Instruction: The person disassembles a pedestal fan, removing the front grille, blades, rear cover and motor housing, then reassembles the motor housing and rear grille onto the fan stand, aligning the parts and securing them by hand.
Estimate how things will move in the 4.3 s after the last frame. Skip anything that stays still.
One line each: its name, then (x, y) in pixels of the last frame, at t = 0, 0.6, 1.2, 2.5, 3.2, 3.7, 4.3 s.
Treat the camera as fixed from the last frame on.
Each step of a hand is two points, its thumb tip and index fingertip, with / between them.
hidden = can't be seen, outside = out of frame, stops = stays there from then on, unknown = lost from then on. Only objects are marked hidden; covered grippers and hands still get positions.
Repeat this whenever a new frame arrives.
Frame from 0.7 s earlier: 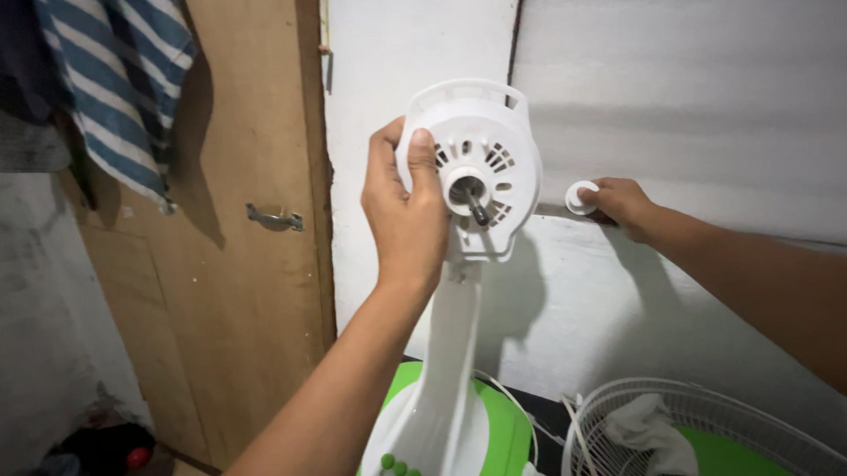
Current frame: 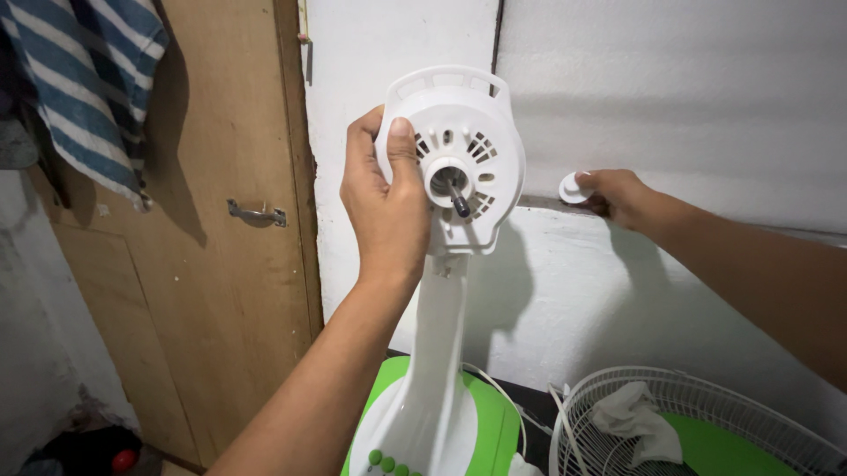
round white plastic lock nut: (576, 189) (628, 208) hidden hidden hidden hidden hidden
small metal screw: hidden (569, 202) (566, 201) (531, 163) (497, 145) (517, 152) (520, 183)
left hand: (398, 121)/(400, 115) (398, 122)/(403, 117) (399, 121)/(401, 115) (401, 118)/(403, 114) (399, 117)/(403, 114) (402, 117)/(406, 116) (416, 110)/(414, 110)
right hand: (572, 173)/(569, 180) (623, 217)/(622, 201) (572, 206)/(581, 206) (540, 146)/(549, 142) (517, 132)/(512, 121) (533, 142)/(534, 137) (535, 175)/(535, 168)

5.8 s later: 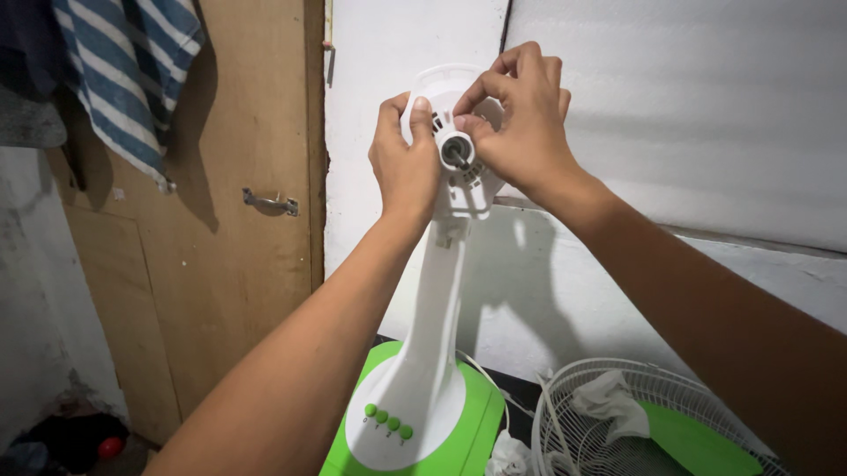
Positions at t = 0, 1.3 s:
right hand: (459, 127)/(463, 119) (458, 127)/(472, 93)

